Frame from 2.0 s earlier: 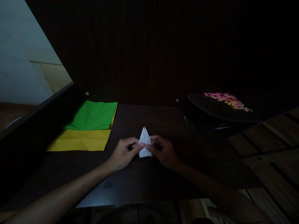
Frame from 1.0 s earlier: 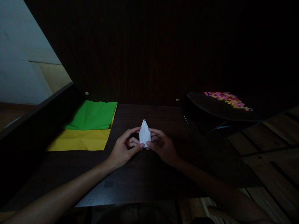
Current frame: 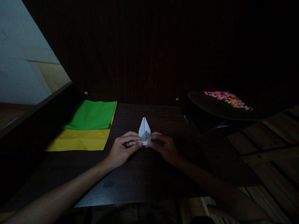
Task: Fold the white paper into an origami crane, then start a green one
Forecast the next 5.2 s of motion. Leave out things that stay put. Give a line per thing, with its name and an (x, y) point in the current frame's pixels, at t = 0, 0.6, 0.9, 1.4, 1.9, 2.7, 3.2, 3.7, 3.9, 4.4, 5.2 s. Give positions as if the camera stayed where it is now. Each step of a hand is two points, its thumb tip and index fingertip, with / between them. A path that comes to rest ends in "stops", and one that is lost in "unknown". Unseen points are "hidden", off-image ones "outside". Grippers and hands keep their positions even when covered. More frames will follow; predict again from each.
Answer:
white folded origami paper: (145, 133) (146, 141) (147, 132) (146, 130) (147, 131) (146, 130) (147, 134) (147, 131) (146, 131) (146, 133) (144, 138)
left hand: (143, 145)/(144, 143) (141, 144)/(143, 144) (142, 144)/(144, 140) (144, 147)/(144, 136) (143, 145)/(141, 125) (142, 145)/(144, 137) (142, 146)/(144, 138) (140, 143)/(145, 140) (141, 144)/(145, 140) (145, 147)/(144, 143) (143, 145)/(138, 142)
right hand: (149, 143)/(148, 143) (150, 143)/(147, 143) (150, 142)/(148, 140) (149, 141)/(148, 138) (149, 141)/(151, 129) (149, 141)/(150, 138) (149, 145)/(151, 139) (150, 139)/(151, 138) (151, 139)/(155, 137) (149, 143)/(149, 143) (146, 147)/(146, 137)

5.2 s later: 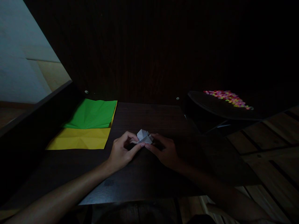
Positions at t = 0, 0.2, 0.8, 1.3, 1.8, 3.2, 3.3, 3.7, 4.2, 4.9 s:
white folded origami paper: (144, 137) (143, 146) (143, 156) (146, 132) (146, 131) (144, 134) (145, 137) (144, 140) stops
left hand: (143, 144)/(138, 141) (142, 146)/(139, 132) (142, 146)/(143, 142) (143, 146)/(138, 136) (142, 142)/(141, 125) (141, 142)/(143, 141) (140, 142)/(143, 141) (139, 142)/(142, 141) (145, 145)/(137, 141) (144, 144)/(132, 140)
right hand: (146, 146)/(147, 136) (149, 146)/(145, 138) (150, 149)/(146, 150) (148, 145)/(153, 137) (151, 140)/(153, 131) (150, 143)/(147, 138) (150, 142)/(147, 140) (151, 143)/(147, 143) (147, 143)/(153, 139) (147, 144)/(152, 136)

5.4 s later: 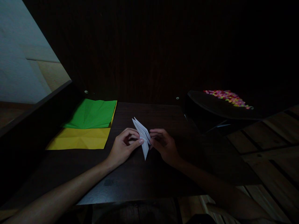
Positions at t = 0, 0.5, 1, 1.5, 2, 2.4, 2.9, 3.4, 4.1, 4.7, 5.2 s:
left hand: (143, 141)/(140, 138) (143, 146)/(147, 138) (144, 143)/(142, 125) (143, 143)/(140, 125) (142, 141)/(141, 126) (142, 142)/(141, 129) (143, 142)/(141, 135) (143, 143)/(142, 136) (143, 144)/(142, 139) (143, 144)/(145, 139) (143, 143)/(146, 139)
right hand: (150, 141)/(150, 134) (148, 144)/(144, 142) (147, 142)/(151, 133) (148, 141)/(147, 128) (148, 141)/(147, 127) (148, 141)/(147, 129) (149, 142)/(148, 127) (149, 142)/(148, 127) (149, 143)/(148, 128) (147, 142)/(146, 141) (148, 141)/(146, 142)

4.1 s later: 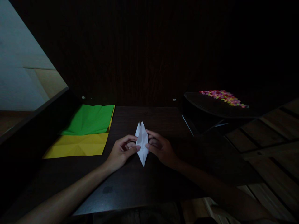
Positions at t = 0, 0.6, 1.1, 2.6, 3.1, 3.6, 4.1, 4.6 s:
left hand: (141, 148)/(139, 142) (141, 148)/(143, 143) (141, 147)/(144, 143) (142, 147)/(132, 140) (142, 147)/(134, 138) (143, 146)/(143, 146) (142, 144)/(143, 147) (143, 146)/(140, 151)
right hand: (147, 147)/(145, 132) (146, 146)/(144, 145) (146, 145)/(145, 146) (146, 144)/(150, 138) (145, 146)/(152, 142) (144, 145)/(147, 138) (144, 143)/(148, 148) (145, 144)/(149, 149)

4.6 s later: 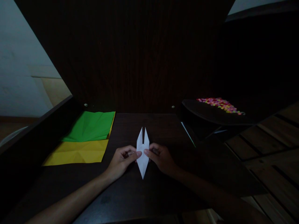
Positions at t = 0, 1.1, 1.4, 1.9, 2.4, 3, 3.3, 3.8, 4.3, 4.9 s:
white folded origami paper: (143, 152) (142, 154) (142, 156) (140, 151) (144, 155) (142, 156) (140, 161) (139, 169) (138, 178) (138, 178)
left hand: (142, 154)/(140, 158) (143, 157)/(143, 158) (142, 156)/(140, 162) (139, 149)/(137, 157) (143, 152)/(141, 164) (143, 154)/(143, 157) (144, 161)/(143, 160) (147, 162)/(150, 165) (146, 171)/(150, 172) (147, 172)/(152, 174)
right hand: (144, 151)/(149, 156) (144, 153)/(145, 158) (144, 155)/(147, 160) (142, 155)/(146, 159) (144, 155)/(152, 161) (145, 153)/(148, 165) (145, 153)/(148, 161) (143, 157)/(147, 160) (146, 157)/(149, 167) (148, 153)/(151, 171)

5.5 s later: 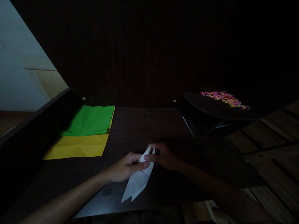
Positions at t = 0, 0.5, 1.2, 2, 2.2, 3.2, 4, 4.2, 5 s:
white folded origami paper: (141, 172) (140, 176) (138, 166) (138, 167) (139, 168) (139, 169) (137, 168) (137, 165) (139, 167)
left hand: (150, 164)/(146, 173) (150, 165)/(142, 175) (145, 156)/(147, 157) (146, 157)/(146, 159) (147, 158)/(145, 161) (149, 159)/(142, 163) (146, 153)/(141, 158) (145, 151)/(140, 156) (146, 152)/(143, 157)
right hand: (144, 158)/(149, 159) (149, 147)/(149, 163) (151, 151)/(148, 149) (151, 153)/(148, 151) (151, 154)/(149, 152) (148, 156)/(149, 156) (149, 151)/(150, 154) (148, 148)/(149, 151) (148, 149)/(150, 150)

